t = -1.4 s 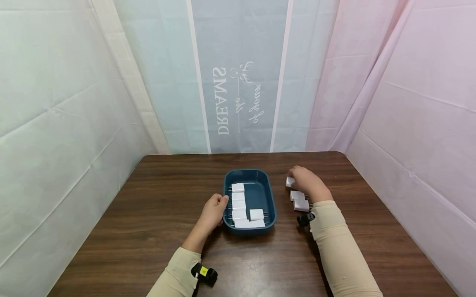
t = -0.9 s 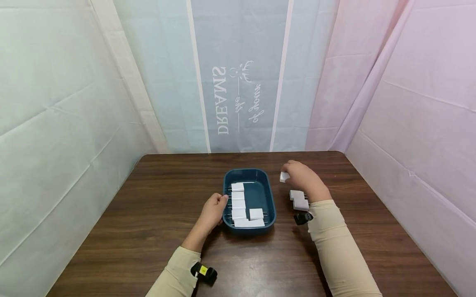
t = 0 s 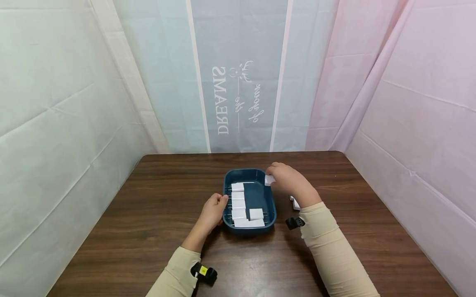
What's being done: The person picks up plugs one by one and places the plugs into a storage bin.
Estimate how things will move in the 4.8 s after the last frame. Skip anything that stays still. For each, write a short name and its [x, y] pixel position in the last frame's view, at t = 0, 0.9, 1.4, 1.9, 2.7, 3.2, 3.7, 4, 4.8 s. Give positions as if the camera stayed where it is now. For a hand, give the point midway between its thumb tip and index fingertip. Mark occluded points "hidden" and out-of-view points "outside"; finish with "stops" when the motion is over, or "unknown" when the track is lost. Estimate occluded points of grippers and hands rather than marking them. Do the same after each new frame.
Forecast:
white charger plug: [270, 180] [255, 191] [253, 196] [252, 200] [251, 204] [251, 204] [251, 204] stops
right hand: [274, 181] [258, 192] [256, 197] [255, 202] [254, 206] [255, 207] [255, 207] [255, 207] [257, 199]

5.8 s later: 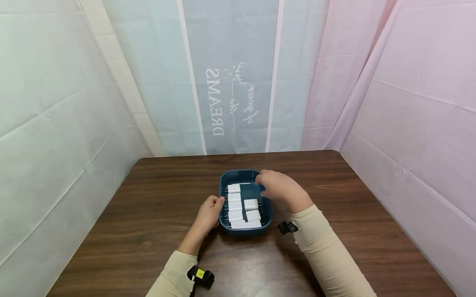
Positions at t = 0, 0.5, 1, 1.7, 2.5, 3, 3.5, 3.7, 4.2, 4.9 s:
white charger plug: [292, 195] [292, 195] [292, 195] [292, 195] [290, 193] [290, 193] [290, 193] [290, 193] [290, 191] [286, 185]
right hand: [263, 192] [274, 189] [291, 189] [297, 191] [299, 194] [297, 192] [296, 193] [295, 194] [296, 192] [291, 185]

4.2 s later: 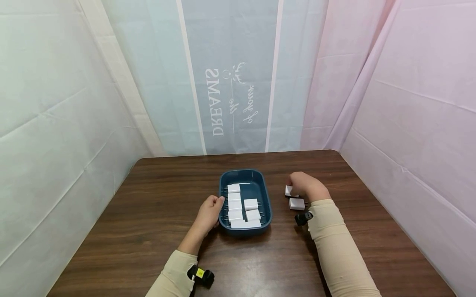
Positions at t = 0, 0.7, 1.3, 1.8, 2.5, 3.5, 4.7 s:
white charger plug: [289, 191] [285, 184] [280, 180] [272, 178] [260, 180] [249, 187] [247, 194]
right hand: [295, 192] [291, 184] [285, 181] [275, 179] [264, 181] [253, 189] [251, 195]

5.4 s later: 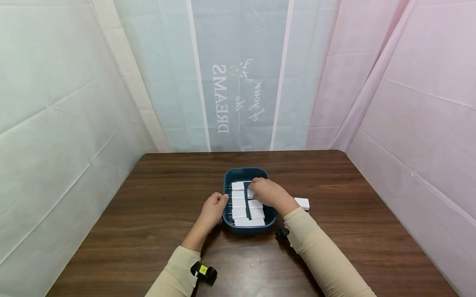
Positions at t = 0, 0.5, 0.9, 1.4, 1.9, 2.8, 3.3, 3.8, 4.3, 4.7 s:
right hand: [255, 196] [255, 196] [255, 196] [255, 196] [255, 195] [260, 188] [275, 187] [292, 195] [299, 202] [301, 204]

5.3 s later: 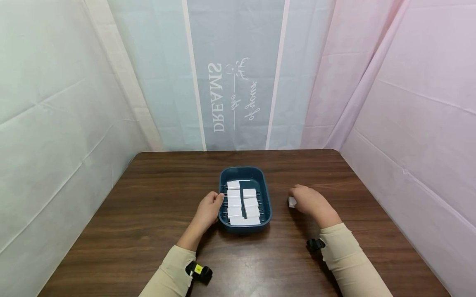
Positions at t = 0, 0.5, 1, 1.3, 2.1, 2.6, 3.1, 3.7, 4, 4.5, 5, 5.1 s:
white charger plug: [292, 201] [293, 199] [286, 192] [280, 187] [264, 180] [256, 179] [249, 179] [245, 178] [245, 175] [240, 175] stops
right hand: [298, 202] [298, 200] [292, 192] [286, 188] [269, 180] [261, 180] [254, 179] [251, 179] [251, 176] [246, 176] stops

